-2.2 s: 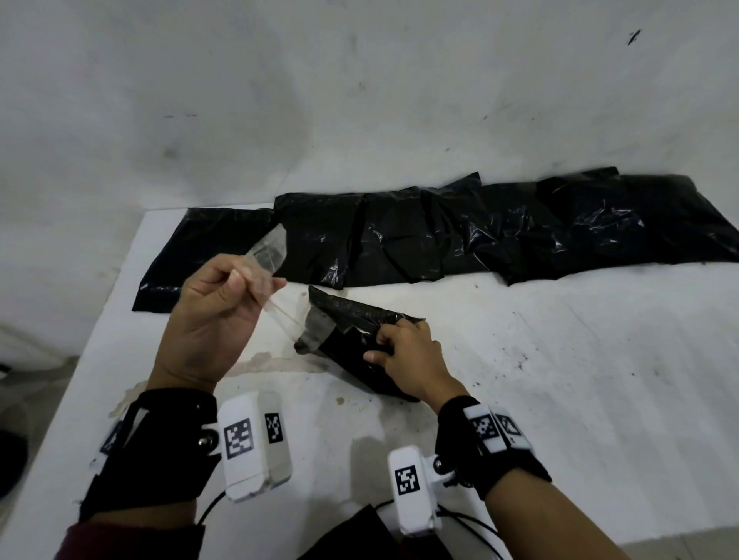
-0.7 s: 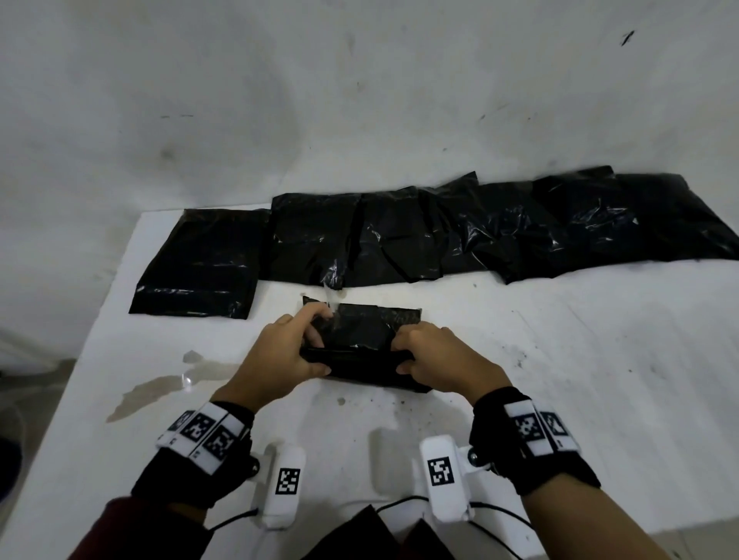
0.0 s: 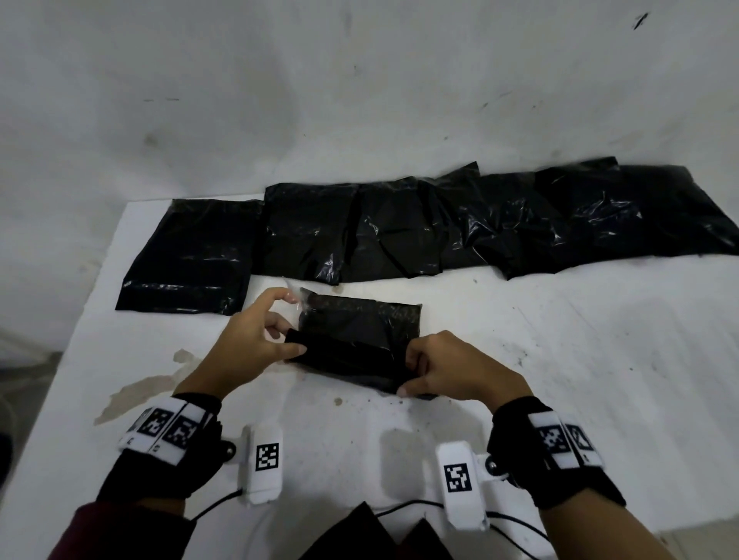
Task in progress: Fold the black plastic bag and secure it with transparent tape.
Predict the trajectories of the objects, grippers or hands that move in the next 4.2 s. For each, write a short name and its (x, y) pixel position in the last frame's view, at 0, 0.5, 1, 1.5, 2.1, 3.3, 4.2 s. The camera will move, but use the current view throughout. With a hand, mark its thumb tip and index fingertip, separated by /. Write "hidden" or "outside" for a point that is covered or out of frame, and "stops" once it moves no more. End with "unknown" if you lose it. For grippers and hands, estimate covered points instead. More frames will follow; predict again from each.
strip of transparent tape: (293, 305) (274, 336) (276, 338) (286, 339) (270, 354) (280, 349) (284, 369)
left hand: (305, 350)/(299, 309) (280, 377)/(278, 336) (298, 395)/(294, 329) (304, 380)/(302, 339) (301, 390)/(275, 335) (305, 382)/(284, 329) (298, 338)/(275, 311)
right hand: (402, 392)/(411, 374) (419, 387)/(412, 382) (417, 392)/(408, 383) (423, 380)/(408, 375) (413, 358)/(398, 347) (417, 360)/(405, 345) (412, 335)/(415, 350)

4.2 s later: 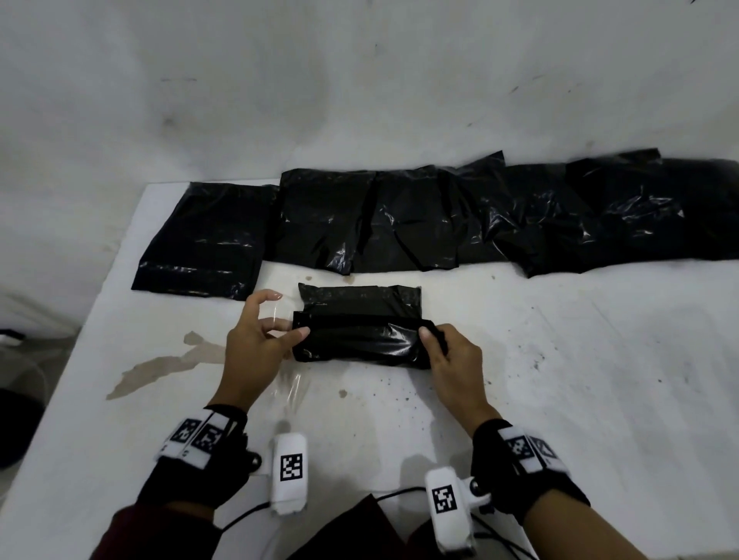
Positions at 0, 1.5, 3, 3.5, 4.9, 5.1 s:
strip of transparent tape: (290, 358) (291, 374) (276, 352) (240, 298) (358, 322) (354, 320)
left hand: (305, 328)/(284, 299) (316, 337)/(280, 301) (277, 310)/(257, 288) (256, 324)/(240, 301) (351, 352)/(362, 311) (349, 354)/(362, 313)
right hand: (423, 331)/(425, 346) (415, 314)/(423, 310) (365, 340)/(386, 282) (368, 315)/(384, 284) (377, 310)/(362, 303) (368, 289)/(369, 304)

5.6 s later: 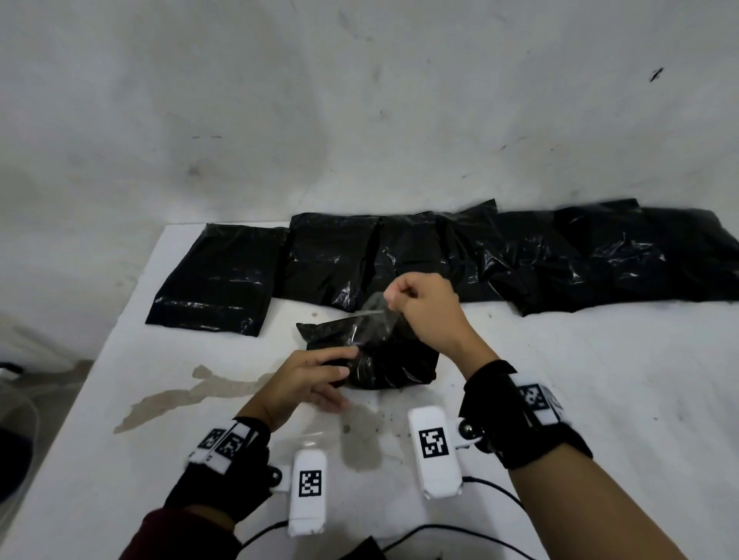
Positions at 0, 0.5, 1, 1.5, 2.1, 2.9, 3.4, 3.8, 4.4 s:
strip of transparent tape: (365, 329) (396, 292) (384, 339) (364, 362) (365, 347) (364, 348) (361, 353) (359, 351) (329, 353)
left hand: (347, 375)/(362, 351) (358, 382)/(353, 383) (318, 386)/(324, 392) (303, 403)/(306, 406) (308, 379)/(310, 374) (313, 369)/(284, 379) (306, 366)/(283, 381) (305, 365)/(278, 375) (295, 363)/(269, 371)
right hand: (387, 291)/(388, 303) (441, 240)/(441, 254) (464, 323)/(456, 329) (450, 335)/(441, 349) (451, 331)/(438, 335) (444, 333)/(431, 336) (441, 344)/(437, 344) (434, 351)/(433, 355) (341, 354)/(343, 331)

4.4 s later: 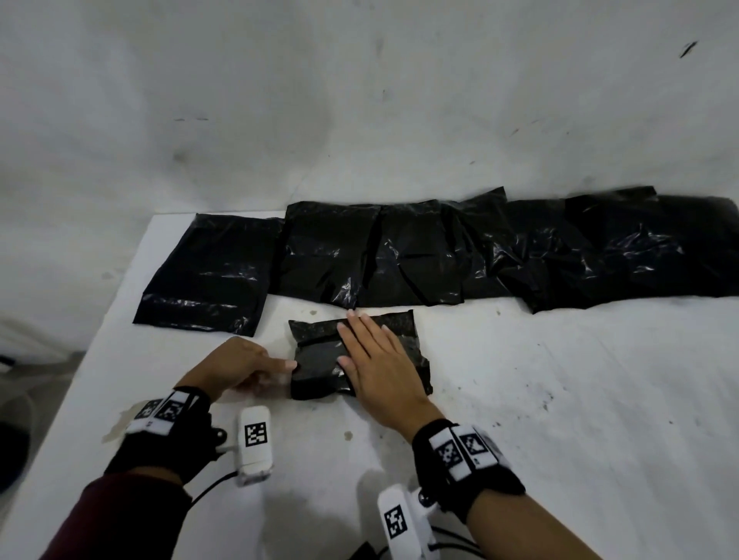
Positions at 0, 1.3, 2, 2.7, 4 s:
strip of transparent tape: (329, 356) (308, 361) stops
left hand: (293, 366)/(265, 376) (250, 374)/(264, 366) (215, 377)/(230, 370) (182, 358)/(194, 356) (179, 356)/(184, 358)
right hand: (342, 356)/(343, 331) (340, 355)/(330, 333) (339, 355)/(330, 335) (338, 361)/(317, 332) (331, 359)/(327, 318)

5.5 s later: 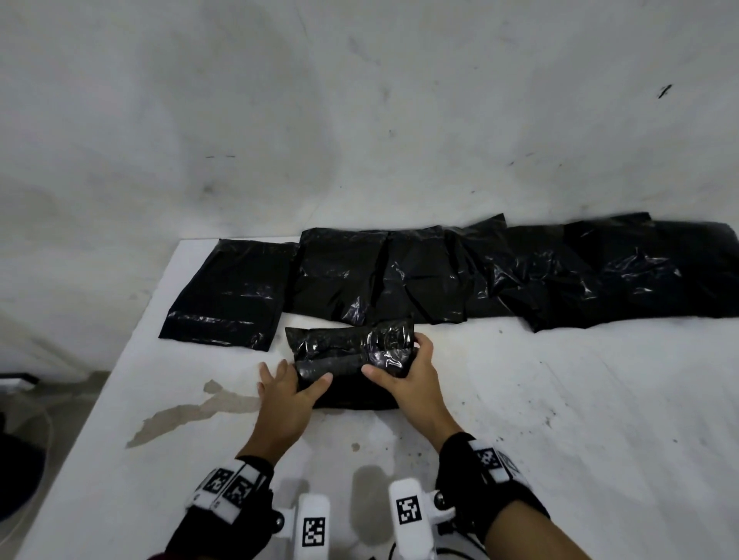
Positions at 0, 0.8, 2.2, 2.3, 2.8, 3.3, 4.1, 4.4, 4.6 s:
small black plastic package: (352, 365) (350, 347) (358, 375) (361, 375) (355, 371) (355, 371) (355, 371) (355, 371) (360, 376)
strip of transparent tape: (350, 361) (349, 346) (358, 368) stops
left hand: (328, 370)/(315, 356) (319, 375)/(340, 350) (326, 367)/(294, 338) (339, 359)/(312, 326) (353, 368)/(341, 337) (351, 372)/(319, 331) (345, 355)/(330, 328) (329, 358)/(327, 327) (335, 361)/(330, 327)
right hand: (366, 369)/(403, 337) (401, 331)/(401, 315) (405, 351)/(430, 351) (390, 348)/(411, 330) (362, 366)/(371, 332) (356, 369)/(392, 326) (361, 354)/(376, 320) (369, 341)/(373, 323) (376, 356)/(376, 326)

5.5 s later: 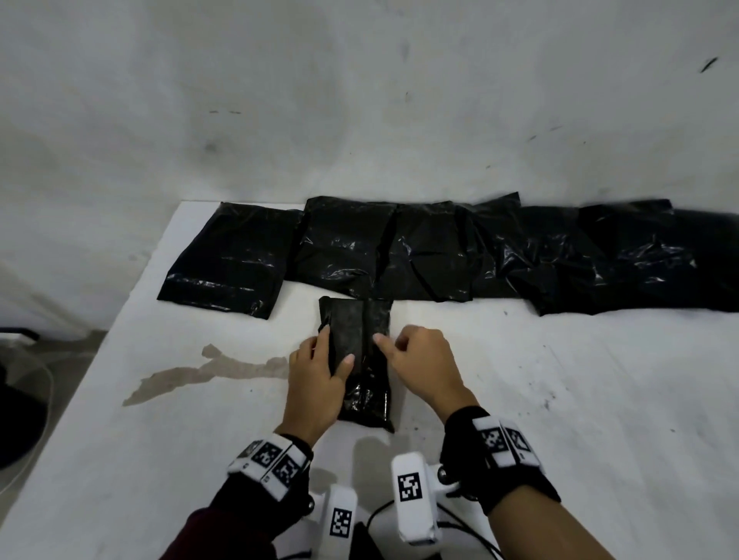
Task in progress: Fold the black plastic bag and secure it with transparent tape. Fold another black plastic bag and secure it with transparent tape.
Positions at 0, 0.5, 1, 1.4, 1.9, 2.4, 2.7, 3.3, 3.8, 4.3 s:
small black plastic package: (359, 361) (348, 365) (344, 363) (343, 362) (343, 357) (343, 359) (358, 364) (340, 350) (296, 377) (234, 398)
strip of transparent tape: (349, 341) (348, 352) (343, 351) (343, 348) (342, 344) (341, 348) (331, 353) (312, 362) (296, 369) (224, 392)
left hand: (348, 354)/(328, 322) (318, 353)/(306, 326) (306, 356)/(277, 339) (286, 357)/(278, 330) (327, 362)/(293, 327) (322, 361)/(302, 332) (312, 347)/(321, 335) (289, 345)/(291, 328) (252, 392)/(246, 381) (195, 387)/(186, 398)
right hand: (376, 335)/(396, 344) (378, 339)/(387, 319) (379, 327)/(390, 314) (397, 328)/(386, 319) (372, 350)/(383, 316) (385, 331)/(386, 324) (417, 322)/(409, 323) (398, 348)/(397, 340) (333, 343)/(342, 334) (255, 354)/(273, 357)

